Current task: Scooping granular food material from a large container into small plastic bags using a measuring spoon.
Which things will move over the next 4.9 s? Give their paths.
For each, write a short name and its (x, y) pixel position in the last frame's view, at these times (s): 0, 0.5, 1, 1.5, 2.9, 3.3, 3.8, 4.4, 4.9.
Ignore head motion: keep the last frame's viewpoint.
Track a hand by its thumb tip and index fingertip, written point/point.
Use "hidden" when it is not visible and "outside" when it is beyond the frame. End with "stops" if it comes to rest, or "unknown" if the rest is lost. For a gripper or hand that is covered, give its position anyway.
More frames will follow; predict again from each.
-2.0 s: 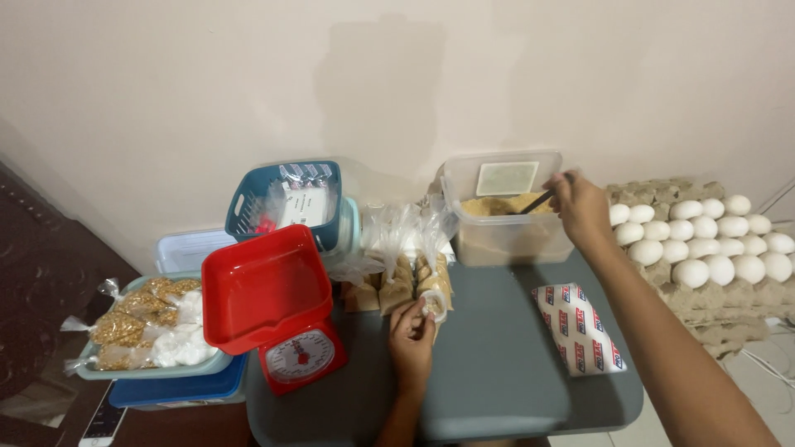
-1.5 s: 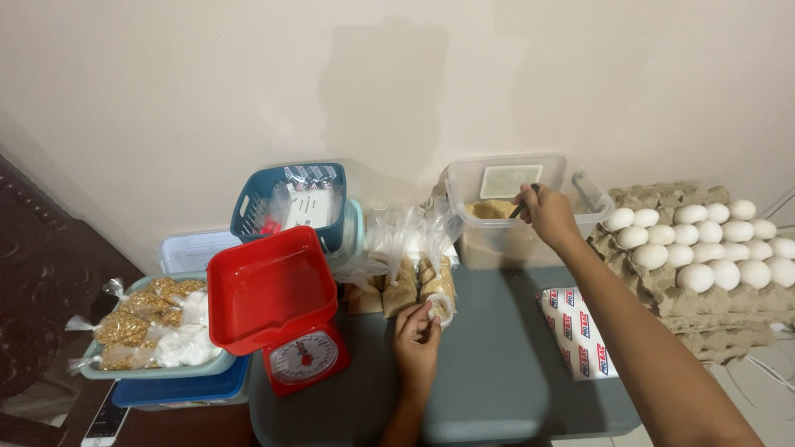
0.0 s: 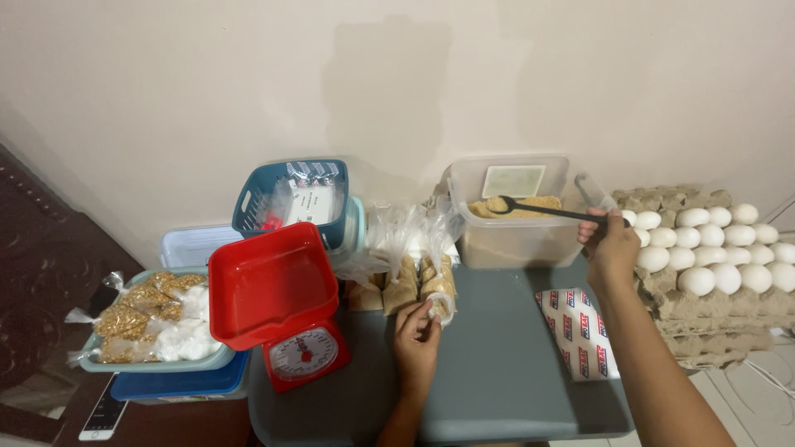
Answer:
black long-handled measuring spoon: (553, 212) (523, 262) (506, 293) (459, 306) (503, 275) (563, 209) (508, 214) stops
left hand: (437, 318)/(433, 304) (435, 317)/(431, 303) (438, 314)/(436, 296) (436, 306)/(430, 296) (427, 306)/(420, 293) (426, 302)/(424, 286) (419, 303)/(423, 290) (418, 300)/(422, 290) (417, 311)/(423, 293)
right hand: (617, 211)/(589, 211) (592, 243)/(562, 252) (553, 271)/(530, 284) (459, 312)/(463, 307) (554, 269)/(531, 271) (635, 204)/(600, 209) (502, 204)/(508, 206) (454, 293)/(455, 268) (447, 302)/(448, 305)

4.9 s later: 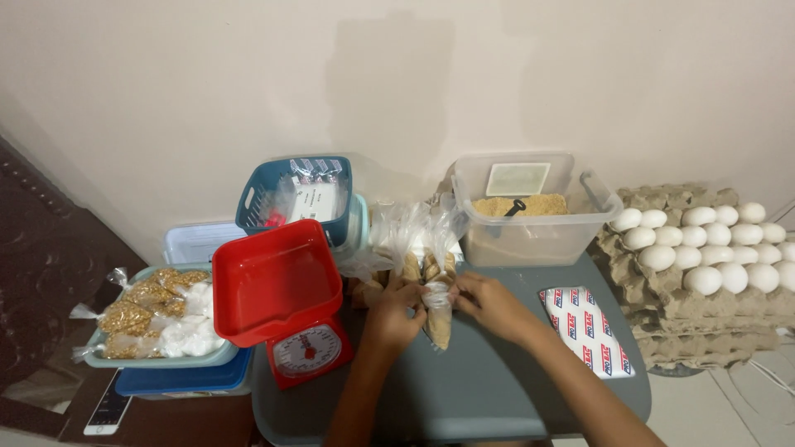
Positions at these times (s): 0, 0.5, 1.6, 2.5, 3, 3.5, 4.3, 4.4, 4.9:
small clear plastic bag of brown granules: (439, 317) (439, 318) (440, 307) (440, 309) (338, 205) (292, 241) (284, 262) stops
left hand: (421, 307)/(428, 290) (431, 295)/(426, 295) (458, 329)/(439, 298) (458, 315)/(447, 302) (373, 233)/(357, 222) (309, 237)/(293, 250) (289, 261)/(261, 260) (288, 262)/(265, 260) (283, 265)/(263, 264)
right hand: (452, 299)/(453, 301) (449, 299)/(453, 300) (459, 284)/(454, 277) (481, 316)/(476, 312) (490, 315)/(486, 312) (494, 313)/(489, 311) (483, 311)/(479, 309) stops

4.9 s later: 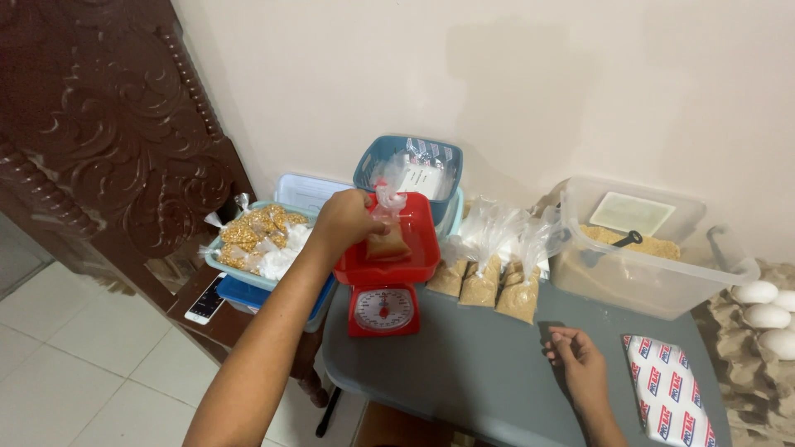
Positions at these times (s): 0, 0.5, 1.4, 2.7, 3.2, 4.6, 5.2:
small clear plastic bag of brown granules: (388, 228) (387, 229) (392, 195) (524, 328) stops
left hand: (387, 230)/(371, 224) (390, 221)/(368, 228) (387, 178)/(394, 170) (528, 352)/(523, 331) (520, 347)/(512, 323) (517, 305)/(516, 297) (518, 322)/(516, 312)
right hand: (556, 335)/(550, 333) (556, 335)/(550, 332) (554, 335)/(549, 333) (522, 346)/(528, 330) (539, 318)/(537, 309) (539, 317)/(539, 302) (541, 317)/(535, 303)

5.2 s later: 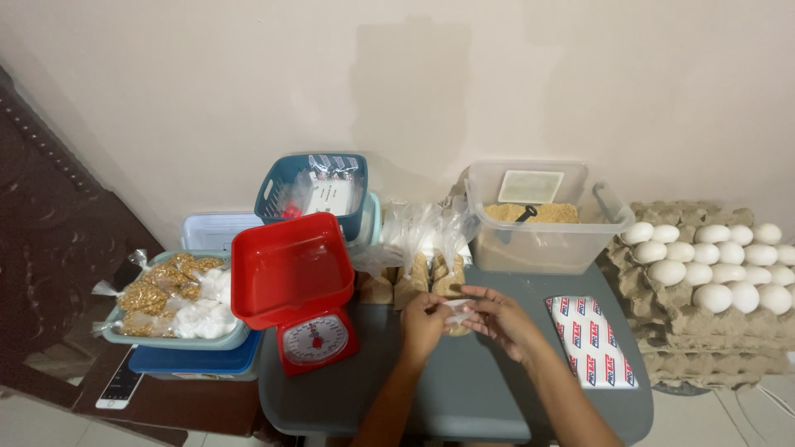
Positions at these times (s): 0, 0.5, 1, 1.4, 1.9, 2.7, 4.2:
black long-handled measuring spoon: (520, 219) (520, 219) (520, 219) (520, 219) (520, 219) (520, 219) (558, 217)
small clear plastic bag of brown granules: (457, 318) (456, 314) (451, 315) (448, 315) (443, 304) (452, 306) (454, 303)
left hand: (452, 312)/(448, 303) (444, 306)/(438, 302) (441, 317)/(453, 314) (448, 310)/(450, 311) (441, 304)/(441, 295) (445, 289)/(451, 286) (450, 301)/(455, 291)
right hand: (468, 304)/(461, 292) (466, 309)/(462, 302) (457, 307)/(446, 292) (451, 302)/(434, 282) (445, 303)/(439, 275) (473, 269)/(475, 257) (592, 200)/(575, 207)

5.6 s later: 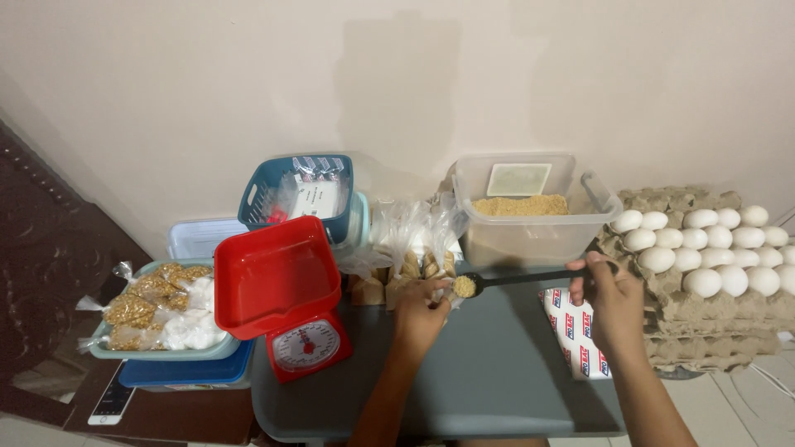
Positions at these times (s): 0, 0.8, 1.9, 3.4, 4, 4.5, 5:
black long-handled measuring spoon: (534, 277) (473, 289) (474, 309) (501, 213) stops
left hand: (445, 298)/(449, 284) (447, 293)/(441, 277) (434, 296)/(431, 277) (432, 299)/(435, 294) (447, 279)/(454, 282) (478, 266)/(458, 289) (467, 247)/(457, 262)
right hand: (593, 254)/(570, 263) (478, 276)/(482, 288) (488, 334)/(482, 326) (504, 206)/(517, 187) (443, 331)/(446, 324) (442, 333)/(444, 326) (434, 343)/(440, 323)

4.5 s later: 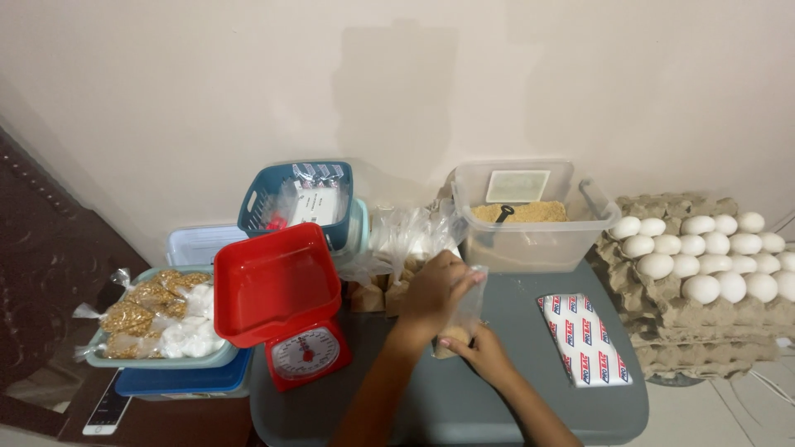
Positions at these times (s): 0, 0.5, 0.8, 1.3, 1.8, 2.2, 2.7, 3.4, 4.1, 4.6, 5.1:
small clear plastic bag of brown granules: (458, 319) (453, 311) (452, 311) (451, 309) (435, 303) (440, 307) (439, 308) (436, 303) (436, 305) (438, 307) (439, 296)
left hand: (479, 272)/(460, 295) (468, 253)/(459, 269) (460, 249)/(473, 256) (470, 348)/(445, 301) (457, 339)/(450, 319) (452, 356)/(449, 322) (458, 348)/(451, 321) (465, 335)/(457, 317) (457, 313)/(458, 302) (452, 303)/(456, 303) (450, 288)/(470, 302)
right hand: (443, 340)/(445, 332) (435, 350)/(441, 329) (439, 343)/(443, 332) (444, 361)/(444, 326) (445, 353)/(453, 331) (449, 352)/(450, 329) (448, 346)/(453, 329) (449, 348)/(452, 305) (449, 347)/(452, 303) (450, 345)/(454, 315) (486, 309)/(466, 315)

